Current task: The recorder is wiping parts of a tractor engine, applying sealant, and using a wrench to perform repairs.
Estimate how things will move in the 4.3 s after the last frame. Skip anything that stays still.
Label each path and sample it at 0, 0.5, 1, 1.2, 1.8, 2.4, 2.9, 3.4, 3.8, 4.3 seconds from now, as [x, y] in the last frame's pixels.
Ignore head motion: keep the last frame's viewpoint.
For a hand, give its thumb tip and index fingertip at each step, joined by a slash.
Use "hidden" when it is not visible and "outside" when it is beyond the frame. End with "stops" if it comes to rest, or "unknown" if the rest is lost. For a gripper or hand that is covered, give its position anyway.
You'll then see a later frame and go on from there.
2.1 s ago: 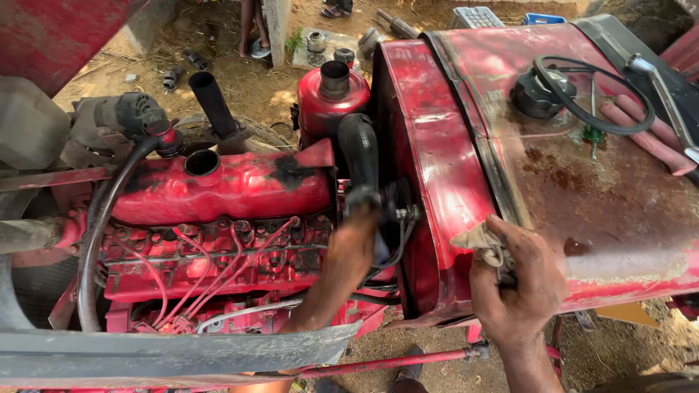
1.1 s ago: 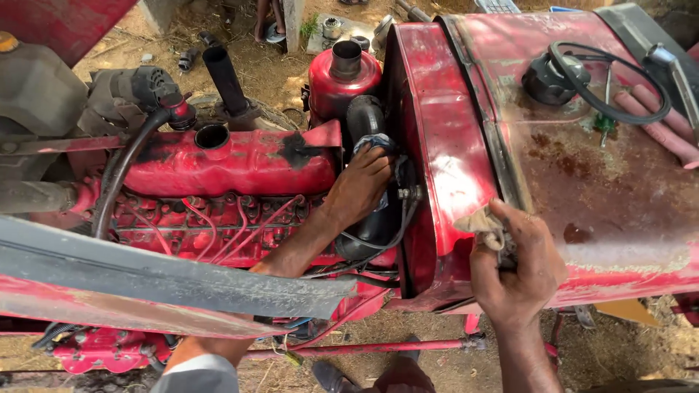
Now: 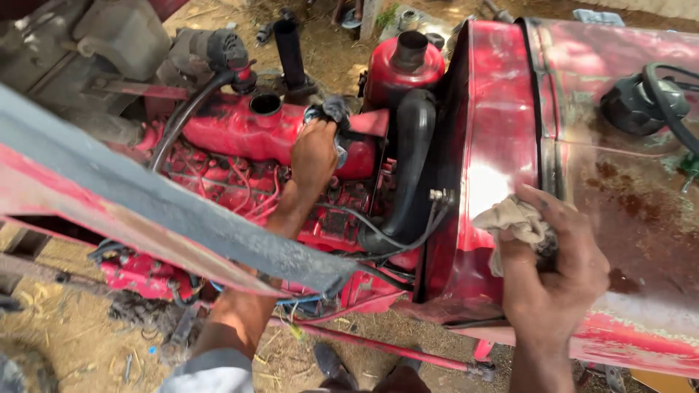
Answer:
dark blue-grey rag: [331, 118] [347, 128] [342, 116] [321, 124] [321, 125] [349, 132] [328, 111] [330, 125] [307, 101] [283, 131]
beige rag: [516, 226] [545, 224] [530, 223] [528, 217] [500, 213] [500, 211] [497, 213] [489, 219] [489, 220] [494, 221]
left hand: [331, 139]/[333, 131] [357, 140]/[328, 113] [340, 129]/[335, 118] [307, 110]/[307, 114] [339, 153]/[338, 142] [343, 134]/[342, 131] [320, 116]/[322, 111] [328, 151]/[334, 133] [332, 131]/[329, 121] [255, 143]/[261, 133]
right hand: [515, 223]/[532, 201] [544, 230]/[568, 198] [527, 224]/[544, 190] [526, 219]/[540, 186] [506, 218]/[506, 176] [502, 217]/[501, 181] [494, 220]/[495, 184] [496, 228]/[489, 188] [495, 232]/[491, 191] [499, 233]/[495, 193]

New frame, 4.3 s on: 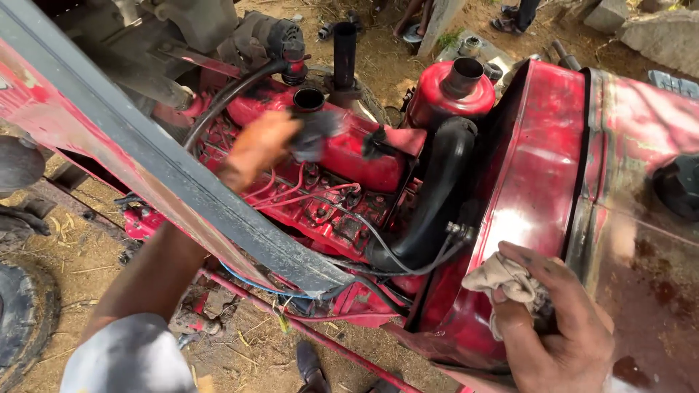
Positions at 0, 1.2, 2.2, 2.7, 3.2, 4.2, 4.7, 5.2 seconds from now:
dark blue-grey rag: [313, 133] [260, 105] [294, 88] [297, 93] [326, 100] [282, 91] [315, 104] [294, 144]
beige rag: [503, 281] [512, 317] [487, 289] [487, 311] [487, 326] [478, 335] [484, 343] [486, 337]
left hand: [284, 139]/[291, 131] [258, 111]/[258, 96] [276, 90]/[276, 86] [299, 115]/[300, 114] [323, 94]/[324, 99] [311, 109]/[324, 100] [319, 99]/[325, 85] [303, 107]/[290, 102]
right hand: [506, 294]/[511, 252] [509, 329]/[507, 284] [489, 302]/[493, 263] unknown

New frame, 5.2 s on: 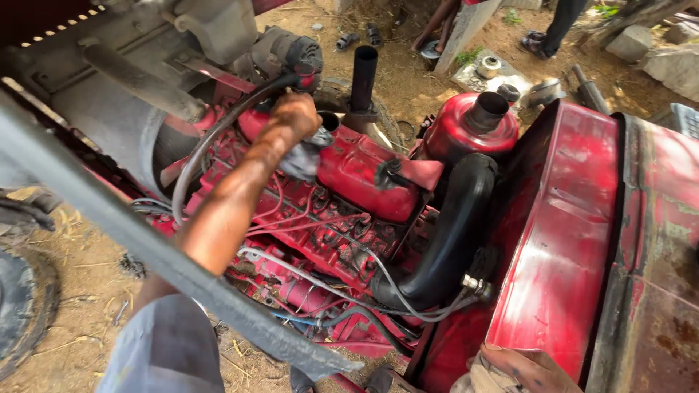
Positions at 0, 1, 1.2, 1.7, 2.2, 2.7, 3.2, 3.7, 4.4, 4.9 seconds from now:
dark blue-grey rag: [304, 155] [322, 106] [323, 108] [306, 113] [363, 126] [361, 150] [351, 140] [331, 152] [267, 110] [340, 160]
beige rag: [486, 379] [480, 380] [486, 378] [485, 371] [483, 372] [474, 388] [478, 385] [479, 374] [466, 373] [455, 390]
left hand: [317, 119]/[304, 113] [341, 130]/[332, 103] [349, 127]/[337, 97] [303, 90]/[309, 93] [358, 93]/[361, 96] [354, 154]/[362, 143] [354, 111]/[351, 107] [323, 160]/[331, 152] [269, 133]/[273, 123] [335, 164]/[343, 153]
right hand: [491, 351]/[478, 362] outside/[478, 345] [498, 377]/[487, 346] [488, 384]/[486, 338] [489, 378]/[487, 335] [484, 392]/[471, 365] outside/[480, 347] [489, 389]/[481, 339] [465, 356]/[464, 351] outside/[454, 354]

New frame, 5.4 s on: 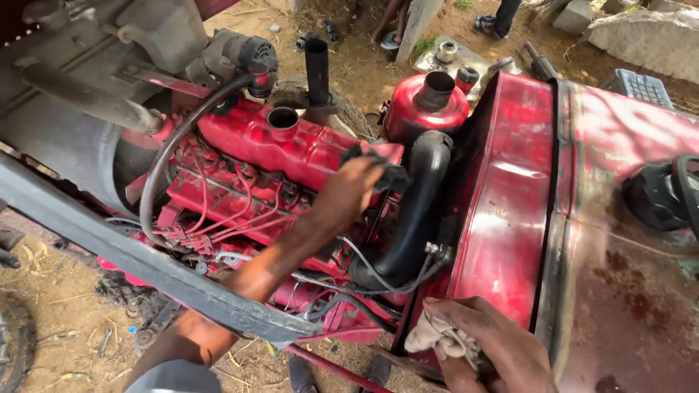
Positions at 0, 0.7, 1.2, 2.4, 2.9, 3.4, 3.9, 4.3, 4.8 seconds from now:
dark blue-grey rag: [384, 175] [373, 165] [400, 127] [391, 157] [373, 121] [392, 112] [429, 119] [400, 130] [376, 188]
beige rag: [441, 335] [441, 332] [441, 340] [440, 340] [439, 351] [426, 349] [429, 354] [426, 339] [428, 334]
left hand: [366, 185]/[372, 166] [369, 153]/[373, 143] [409, 158]/[407, 139] [385, 128]/[381, 124] [398, 138]/[393, 126] [400, 142]/[408, 120] [407, 144]/[429, 126] [392, 160]/[402, 147] [385, 159]/[392, 154]
right hand: [458, 349]/[448, 305] [451, 353]/[434, 305] [455, 365]/[434, 310] [452, 362]/[436, 313] [450, 366]/[433, 320] [435, 373]/[421, 317] [435, 362]/[421, 321] [443, 355]/[417, 306] [440, 353]/[421, 299]

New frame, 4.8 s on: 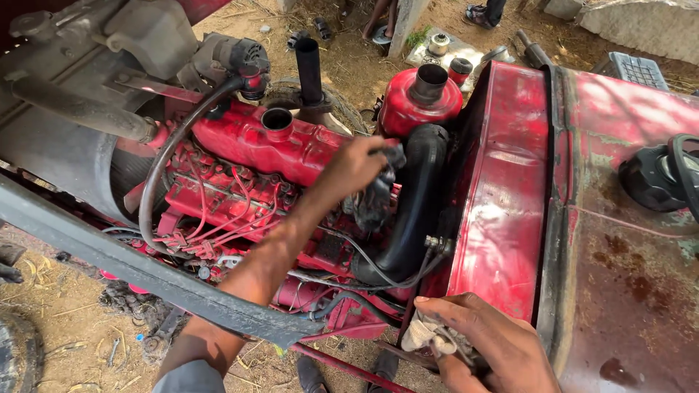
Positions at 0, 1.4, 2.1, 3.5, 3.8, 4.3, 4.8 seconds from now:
dark blue-grey rag: [377, 188] [454, 131] [407, 204] [443, 155] [430, 205] [363, 231] [291, 334]
beige rag: [437, 335] [439, 325] [433, 330] [435, 314] [433, 314] [421, 316] outside
left hand: [384, 158]/[391, 153] [438, 115]/[444, 113] [388, 238]/[392, 221] [435, 174]/[442, 160] [399, 221]/[419, 214] [317, 252]/[322, 239] [277, 322]/[292, 312]
right hand: [450, 353]/[428, 300] [455, 347]/[432, 292] [451, 349]/[428, 295] [440, 335]/[437, 287] [434, 329]/[439, 288] [422, 323]/[423, 289] [313, 380]/[309, 371]

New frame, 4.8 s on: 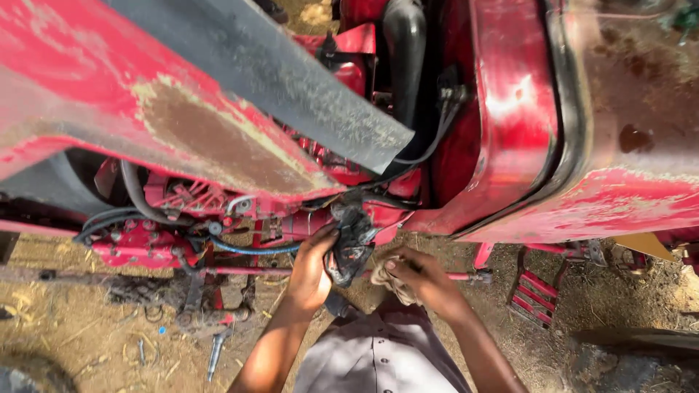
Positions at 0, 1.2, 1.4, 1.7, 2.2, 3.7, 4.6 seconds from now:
dark blue-grey rag: [351, 240] [327, 223] [287, 192] [342, 195] [413, 154] hidden [403, 193]
beige rag: [393, 277] [288, 236] [281, 224] [275, 218] hidden [354, 159] [365, 150]
left hand: [334, 234]/[343, 222] [282, 212]/[275, 184] [274, 205]/[272, 181] [279, 193]/[279, 176] [333, 172]/[340, 164] [281, 135]/[290, 124] [281, 143]/[287, 129]
right hand: [390, 265]/[382, 263] [331, 202]/[341, 196] [302, 202]/[300, 189] [366, 178]/[370, 172] [398, 169]/[420, 155] [389, 161]/[404, 151] [390, 155]/[401, 151]

